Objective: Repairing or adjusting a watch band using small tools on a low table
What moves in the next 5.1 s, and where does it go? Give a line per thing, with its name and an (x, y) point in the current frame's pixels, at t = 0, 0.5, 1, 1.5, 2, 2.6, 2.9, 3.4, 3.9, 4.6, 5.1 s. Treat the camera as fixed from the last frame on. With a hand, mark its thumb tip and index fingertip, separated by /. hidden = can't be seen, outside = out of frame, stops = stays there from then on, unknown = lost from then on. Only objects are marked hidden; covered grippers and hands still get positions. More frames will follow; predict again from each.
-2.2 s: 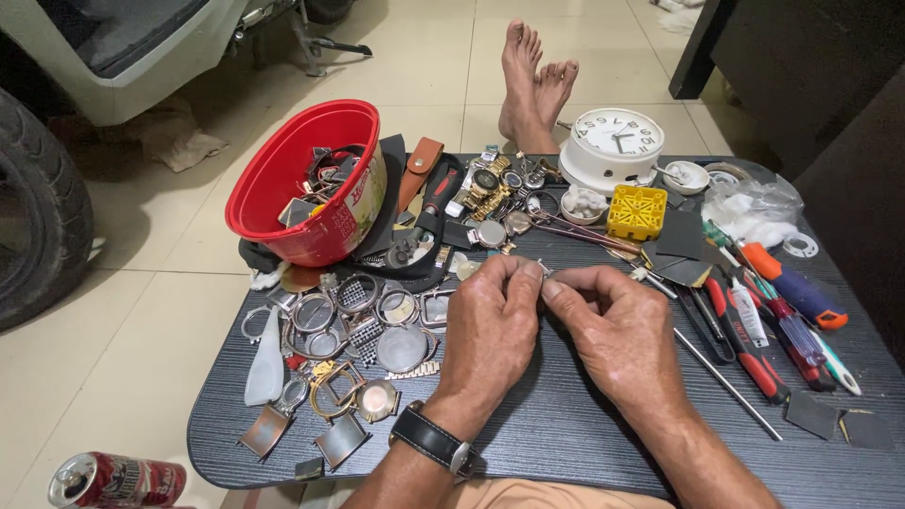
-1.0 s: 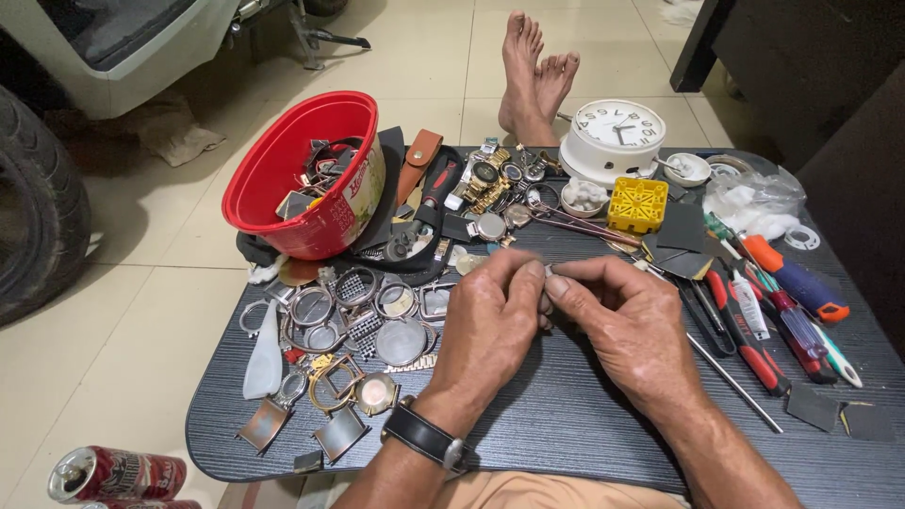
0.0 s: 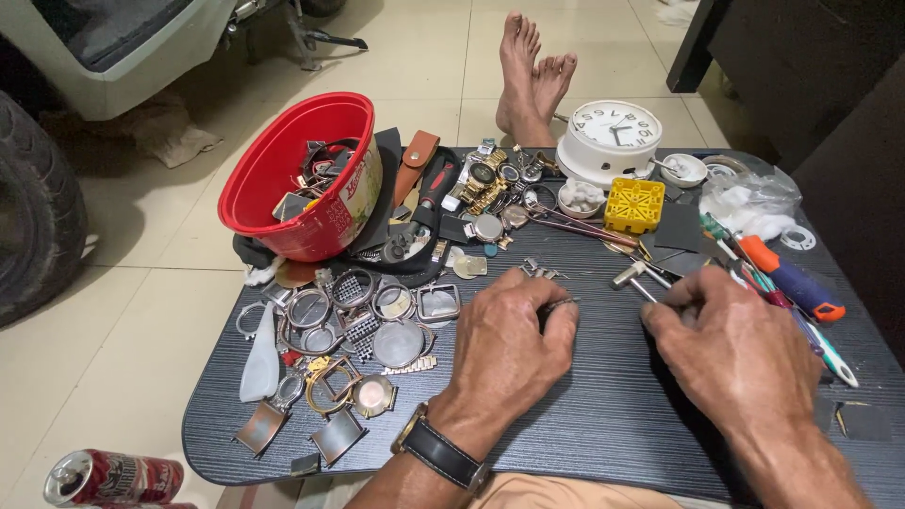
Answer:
small metal watchmaker's hammer: (645, 291) (625, 296) (600, 301) (604, 296) (599, 302) (592, 304) (609, 294) (595, 304) (623, 296) (708, 366) (708, 366)
silver metal watch band section: (561, 303) (562, 313) (564, 312) (563, 313) (564, 313) (564, 313) (563, 308) (563, 310) (559, 277) (563, 293) (503, 277)
left hand: (563, 311)/(564, 312) (569, 322)/(564, 321) (567, 324)/(560, 321) (570, 323)/(559, 325) (575, 327)/(559, 324) (573, 326)/(555, 326) (562, 319)/(562, 319) (566, 317)/(557, 316) (561, 289)/(554, 296) (568, 312)/(563, 266) (516, 276)/(526, 276)
right hand: (655, 312)/(681, 319) (650, 315)/(668, 339) (619, 332)/(620, 319) (634, 324)/(635, 324) (629, 326)/(628, 330) (622, 325)/(623, 334) (634, 319)/(632, 321) (623, 327)/(624, 332) (647, 314)/(651, 315) (588, 300)/(590, 277) (581, 286)/(574, 274)

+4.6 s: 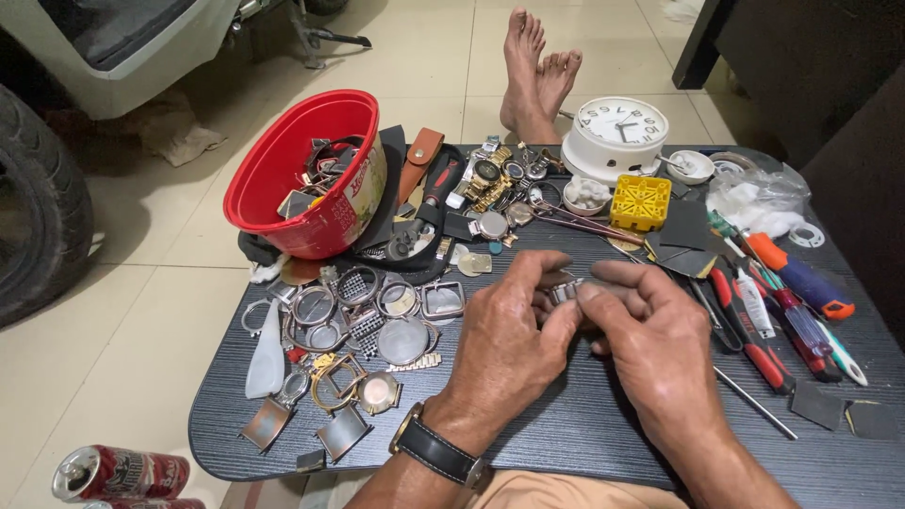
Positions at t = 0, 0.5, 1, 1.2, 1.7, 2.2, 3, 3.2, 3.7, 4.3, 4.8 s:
silver metal watch band section: (564, 291) (504, 275) (503, 274) (506, 273) (513, 273) (536, 269) (515, 259) (517, 262) (549, 275) (560, 284) (559, 285)
left hand: (569, 310)/(564, 264) (517, 274)/(527, 274) (480, 255)/(498, 255) (483, 255)/(502, 258) (494, 258)/(509, 259) (520, 267)/(532, 267) (509, 257)/(514, 251) (511, 259)/(519, 257) (535, 273)/(544, 270) (545, 282)/(548, 286) (545, 285)/(549, 292)
right hand: (589, 298)/(592, 275) (582, 284)/(576, 272) (546, 297)/(537, 278) (547, 298)/(535, 279) (541, 299)/(543, 295) (545, 285)/(541, 287) (569, 303)/(570, 288) (543, 309)/(552, 313) (578, 290)/(585, 269) (578, 290)/(572, 273) (572, 297)/(570, 279)

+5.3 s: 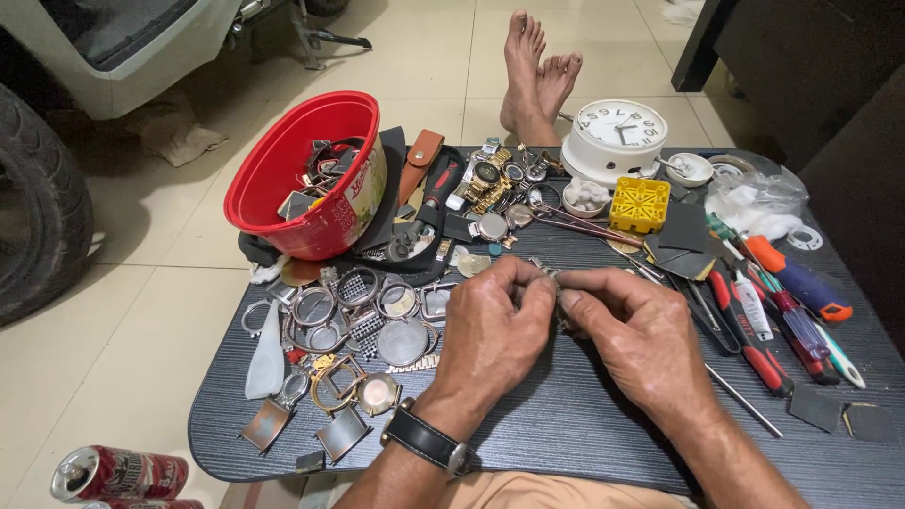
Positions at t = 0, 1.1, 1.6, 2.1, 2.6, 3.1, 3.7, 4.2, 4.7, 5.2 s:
left hand: (544, 289)/(545, 297) (527, 273)/(536, 283) (526, 274)/(536, 284) (526, 274)/(536, 283) (526, 272)/(538, 283) (528, 270)/(545, 283) (532, 270)/(549, 284) (538, 274)/(550, 284) (545, 279)/(555, 284) (531, 271)/(543, 277)
right hand: (572, 307)/(559, 286) (572, 292)/(574, 286) (563, 298)/(565, 297) (569, 288)/(557, 276) (559, 284)/(580, 257) (556, 286)/(577, 262) (555, 284)/(574, 262) (558, 284)/(566, 264) (566, 288)/(564, 268) (581, 283)/(565, 262)

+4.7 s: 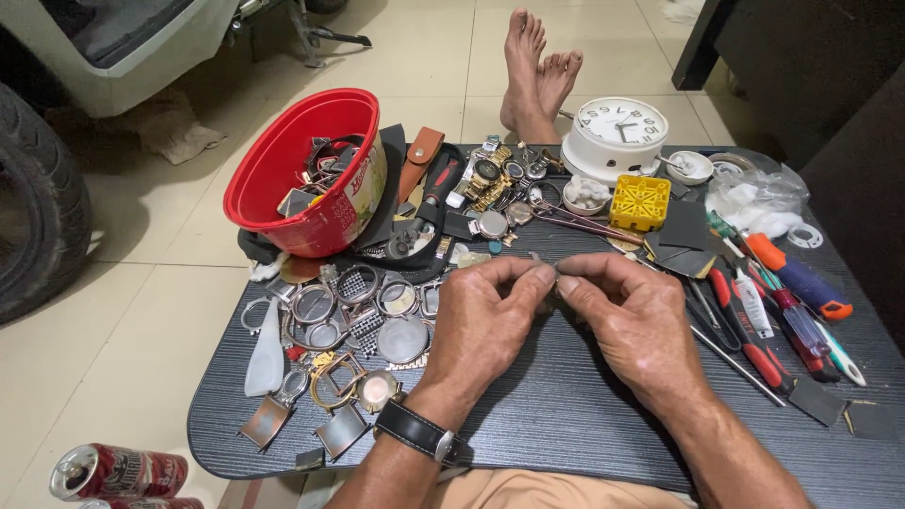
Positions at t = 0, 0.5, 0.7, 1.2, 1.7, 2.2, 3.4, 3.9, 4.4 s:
right hand: (564, 286)/(562, 266) (579, 280)/(563, 260) (584, 275)/(572, 257) (585, 270)/(573, 251) (574, 281)/(562, 271) (584, 267)/(581, 260) (579, 280)/(570, 257) (580, 281)/(569, 257) (577, 281)/(578, 252)

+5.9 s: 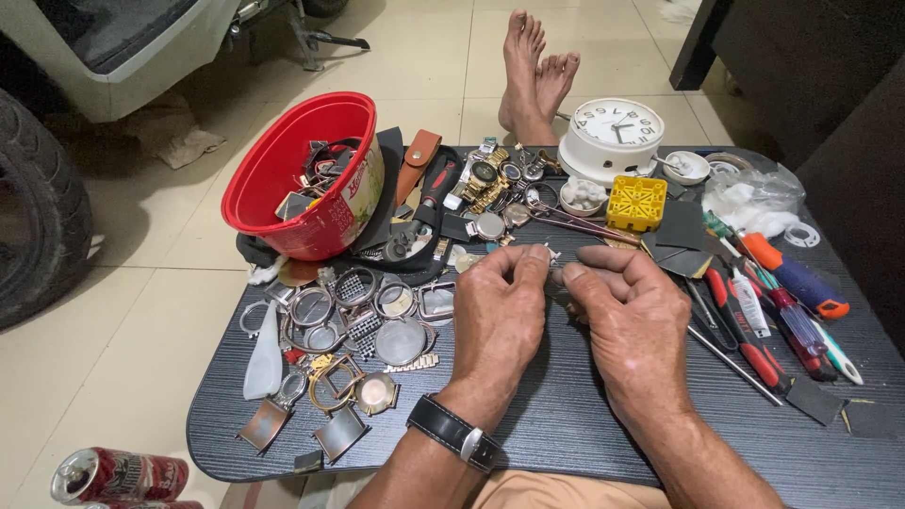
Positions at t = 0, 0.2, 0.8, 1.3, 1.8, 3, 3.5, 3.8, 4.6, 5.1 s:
small metal watchmaker's hammer: (704, 341) (704, 341) (704, 341) (704, 341) (704, 341) (624, 271) (628, 275) (592, 295) (586, 303) (582, 306)
silver metal watch band section: (556, 267) (557, 268) (557, 268) (556, 265) (554, 270) (558, 312) stops
left hand: (541, 254)/(548, 274) (543, 257)/(548, 273) (543, 254)/(548, 274) (539, 255)/(552, 266) (540, 264)/(554, 279) (557, 320)/(554, 322) stops
right hand: (573, 278)/(580, 258) (575, 279)/(580, 260) (575, 278)/(582, 261) (566, 273)/(582, 254) (564, 277)/(569, 255) (634, 283)/(644, 282) (644, 284)/(663, 299) (617, 315)/(619, 314) (610, 323)/(616, 327) (604, 325)/(613, 331)

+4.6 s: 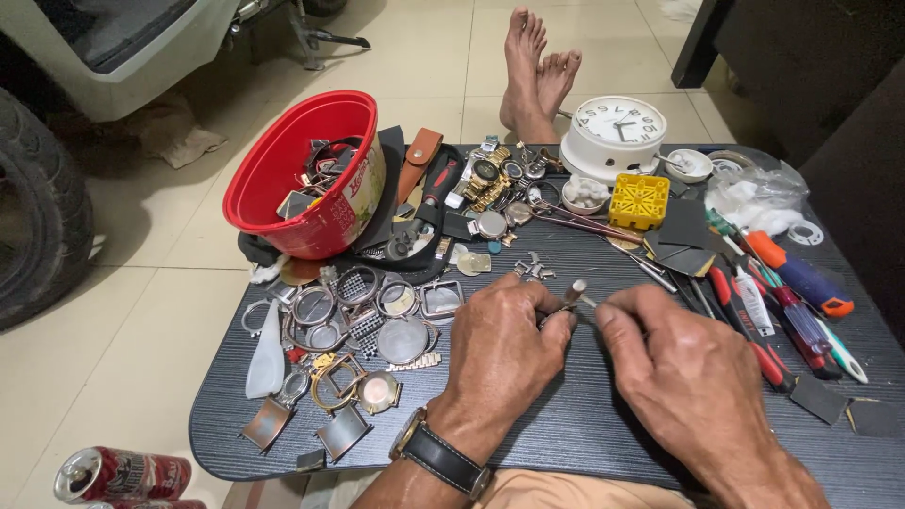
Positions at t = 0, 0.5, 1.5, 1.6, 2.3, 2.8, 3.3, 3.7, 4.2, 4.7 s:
small metal watchmaker's hammer: (587, 300) (583, 302) (612, 280) (623, 282) (738, 395) (738, 395) (738, 395) (738, 395) (738, 395) (634, 293)
silver metal watch band section: (557, 311) (557, 312) (560, 301) (557, 285) (557, 295) (560, 286) (567, 282) (563, 284) (573, 305) (569, 305)
left hand: (560, 320)/(553, 317) (561, 320)/(552, 317) (560, 310)/(553, 313) (562, 293)/(554, 300) (571, 307)/(561, 296) (563, 307)/(561, 286) (554, 310)/(561, 281) (562, 305)/(556, 292) (558, 315)/(552, 321) (561, 320)/(553, 320)
right hand: (611, 320)/(617, 324) (605, 321)/(614, 327) (633, 296)/(640, 301) (643, 295)/(647, 293) (585, 293)/(581, 274) (584, 288)/(585, 272) (592, 282)/(593, 265) (595, 280)/(595, 264) (602, 298)/(608, 293) (659, 314)/(673, 329)

